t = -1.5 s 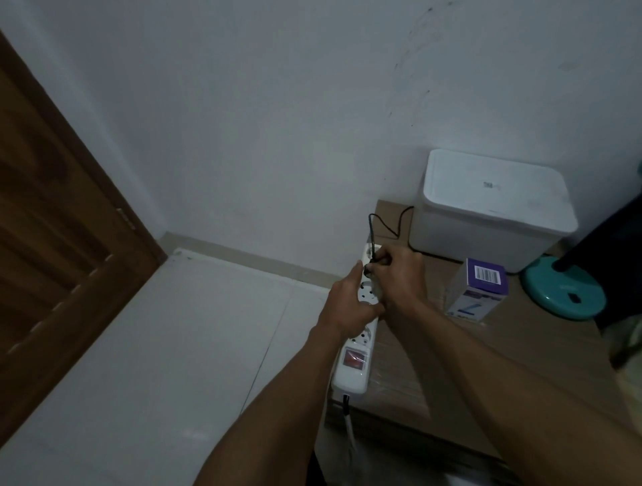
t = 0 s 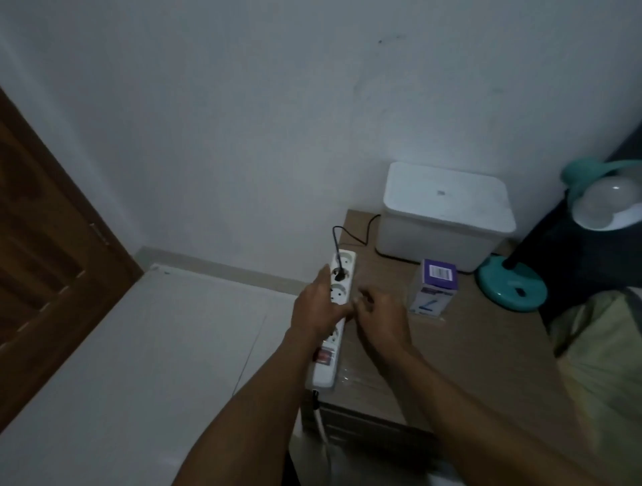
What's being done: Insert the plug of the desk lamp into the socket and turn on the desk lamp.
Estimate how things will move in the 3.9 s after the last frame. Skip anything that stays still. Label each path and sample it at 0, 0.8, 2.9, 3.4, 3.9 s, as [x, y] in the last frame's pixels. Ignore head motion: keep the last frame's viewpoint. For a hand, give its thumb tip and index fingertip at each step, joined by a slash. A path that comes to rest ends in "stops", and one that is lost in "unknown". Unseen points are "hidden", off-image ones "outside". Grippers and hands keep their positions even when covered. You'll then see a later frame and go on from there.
left hand: [356, 305]/[333, 273] [530, 321]/[505, 297] unknown
right hand: [357, 298]/[354, 290] [541, 331]/[544, 321] unknown

